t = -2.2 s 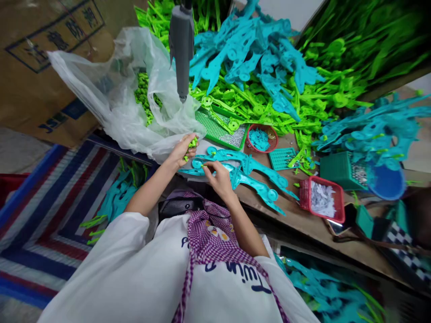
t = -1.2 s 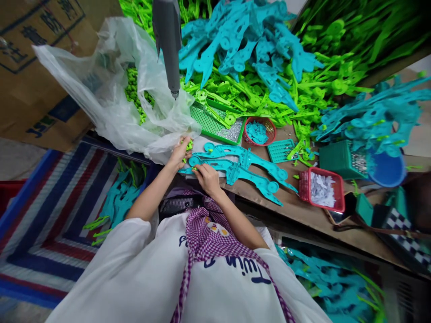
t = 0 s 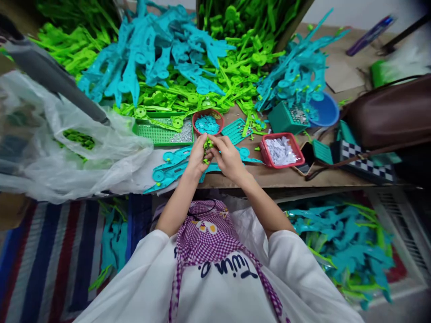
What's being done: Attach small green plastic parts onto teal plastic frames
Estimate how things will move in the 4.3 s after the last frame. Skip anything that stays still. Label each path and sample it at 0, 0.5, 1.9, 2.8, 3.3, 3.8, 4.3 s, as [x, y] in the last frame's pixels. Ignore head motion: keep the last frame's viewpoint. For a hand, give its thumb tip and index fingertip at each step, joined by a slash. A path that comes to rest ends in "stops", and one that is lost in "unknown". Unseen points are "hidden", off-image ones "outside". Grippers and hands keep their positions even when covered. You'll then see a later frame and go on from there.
teal plastic frame: [189, 154] [204, 149] [205, 148] [210, 148] stops
handful of small green plastic parts: [207, 146] [218, 141] [221, 144] [214, 165] [224, 155] [227, 157] [226, 158]
left hand: [206, 130]/[209, 138] [225, 135]/[224, 141] [226, 134]/[224, 141] [224, 152]/[219, 158] [234, 153]/[230, 157] stops
right hand: [210, 149]/[203, 140] [252, 152]/[250, 152] [249, 158]/[247, 153] [261, 146]/[253, 142] [252, 171]/[253, 174] [244, 174]/[245, 177] [242, 176]/[245, 179]

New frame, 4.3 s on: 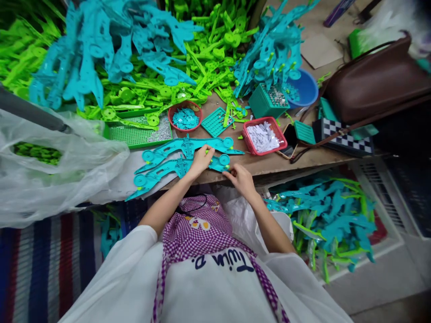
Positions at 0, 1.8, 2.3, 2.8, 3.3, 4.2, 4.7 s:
teal plastic frame: [188, 146] [203, 133] hidden hidden hidden hidden hidden
teal plastic frame: [182, 167] [211, 144] hidden hidden hidden hidden hidden
teal plastic frame: hidden hidden hidden hidden hidden [193, 180] [178, 181]
handful of small green plastic parts: [207, 152] [162, 198] [163, 193] [161, 188] [157, 196] [151, 169] [165, 160]
left hand: [215, 149]/[213, 153] [169, 184]/[168, 189] [171, 181]/[169, 187] [166, 175]/[166, 183] [161, 179]/[163, 185] [148, 153]/[148, 156] [163, 149]/[160, 149]
right hand: [225, 169]/[229, 171] [246, 164]/[253, 148] unknown

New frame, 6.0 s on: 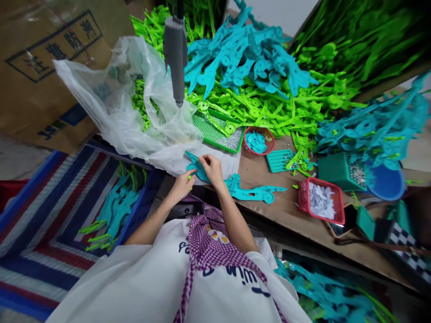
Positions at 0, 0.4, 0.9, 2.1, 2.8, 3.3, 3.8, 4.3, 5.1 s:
teal plastic frame: [233, 186] [233, 185] [234, 179] [240, 179] [233, 177] [236, 177] [235, 178] [237, 178] [315, 177]
handful of small green plastic parts: [189, 178] [191, 177] [191, 178] [214, 181] [255, 168] [257, 175] [258, 178] [257, 178] [217, 172]
left hand: [196, 175]/[198, 170] [196, 175]/[199, 170] [195, 176]/[199, 173] [218, 172]/[222, 173] [263, 171]/[265, 171] [258, 182]/[261, 177] [257, 182]/[259, 177] [257, 182]/[260, 177] [229, 168]/[229, 164]
right hand: [199, 156]/[200, 161] [200, 155]/[200, 160] [194, 159]/[195, 162] [222, 181]/[219, 179] [295, 192]/[290, 190] [284, 180]/[279, 180] [276, 177]/[273, 176] [275, 185]/[279, 174] [322, 212]/[349, 208]

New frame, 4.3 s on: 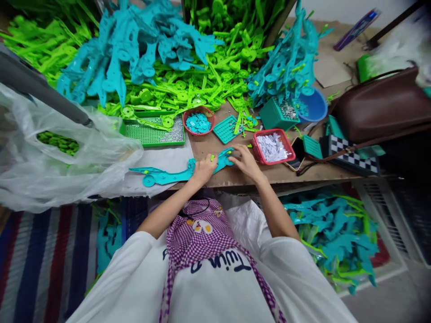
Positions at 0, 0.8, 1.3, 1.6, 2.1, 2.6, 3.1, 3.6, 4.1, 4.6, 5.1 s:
teal plastic frame: [189, 170] [243, 139] [306, 38] hidden hidden hidden hidden hidden hidden hidden hidden
teal plastic frame: hidden hidden hidden hidden [177, 29] [211, 58] [204, 170] [192, 174] stops
handful of small green plastic parts: [213, 159] [157, 179] [167, 183] [167, 184] [166, 183] [167, 187] [149, 190] [146, 201] [136, 220] [155, 216] [158, 215]
left hand: [214, 162]/[216, 156] [165, 169]/[168, 165] [172, 174]/[174, 171] [173, 174]/[175, 172] [171, 173]/[176, 173] [169, 177]/[171, 174] [152, 183]/[153, 180] [147, 192]/[151, 184] [135, 210]/[138, 203] [151, 207]/[158, 202] [152, 201]/[155, 203]
right hand: [227, 158]/[228, 146] [270, 162]/[287, 148] unknown

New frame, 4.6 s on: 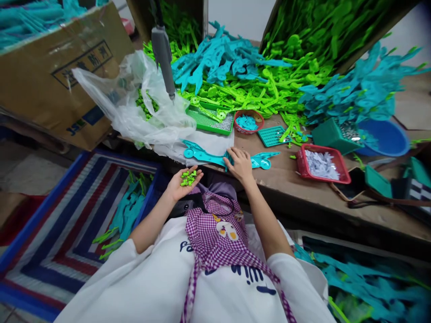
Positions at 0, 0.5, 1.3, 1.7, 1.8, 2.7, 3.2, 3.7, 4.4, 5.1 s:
handful of small green plastic parts: [189, 178] [192, 177] [180, 163] [186, 152] [188, 153] [191, 157] [185, 154] [190, 158] [230, 141] [251, 150]
left hand: [188, 169]/[195, 167] [190, 165]/[194, 164] [190, 160]/[192, 155] [184, 156]/[186, 148] [185, 157]/[187, 148] [187, 160]/[194, 154] [189, 159]/[193, 155] [191, 152]/[196, 146] [237, 133]/[241, 131] [254, 156]/[256, 154]
right hand: [224, 158]/[226, 149] [191, 172]/[191, 171] [197, 136]/[197, 137] [195, 139]/[196, 141] [194, 140]/[195, 140] [190, 144]/[191, 146] [191, 146]/[190, 142] [190, 164]/[189, 163] [274, 147]/[273, 153] [278, 151]/[276, 153]

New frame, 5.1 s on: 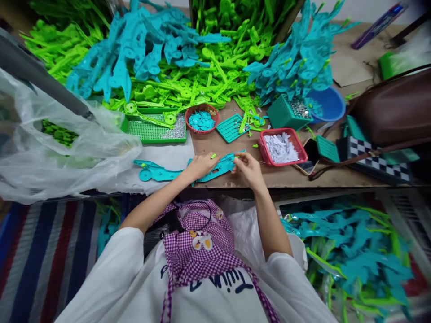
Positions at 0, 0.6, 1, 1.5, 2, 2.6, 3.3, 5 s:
teal plastic frame: [189, 171] [189, 171] [190, 170] [189, 171] [189, 169] [221, 175] [312, 11] hidden
handful of small green plastic parts: [213, 156] [213, 158] [214, 158] [215, 159] [210, 154] [149, 190] [147, 180] [145, 182]
left hand: [217, 163]/[219, 158] [217, 166]/[219, 161] [217, 166]/[218, 162] [217, 165]/[219, 162] [218, 161]/[220, 158] [151, 180]/[154, 173] [151, 169]/[152, 167] [148, 174]/[149, 167]
right hand: [237, 156]/[237, 154] [232, 154]/[232, 156] [231, 159]/[228, 159] [230, 158]/[228, 159] [225, 175]/[224, 152] [254, 186]/[253, 176] [252, 97]/[253, 96] [152, 122]/[146, 132]

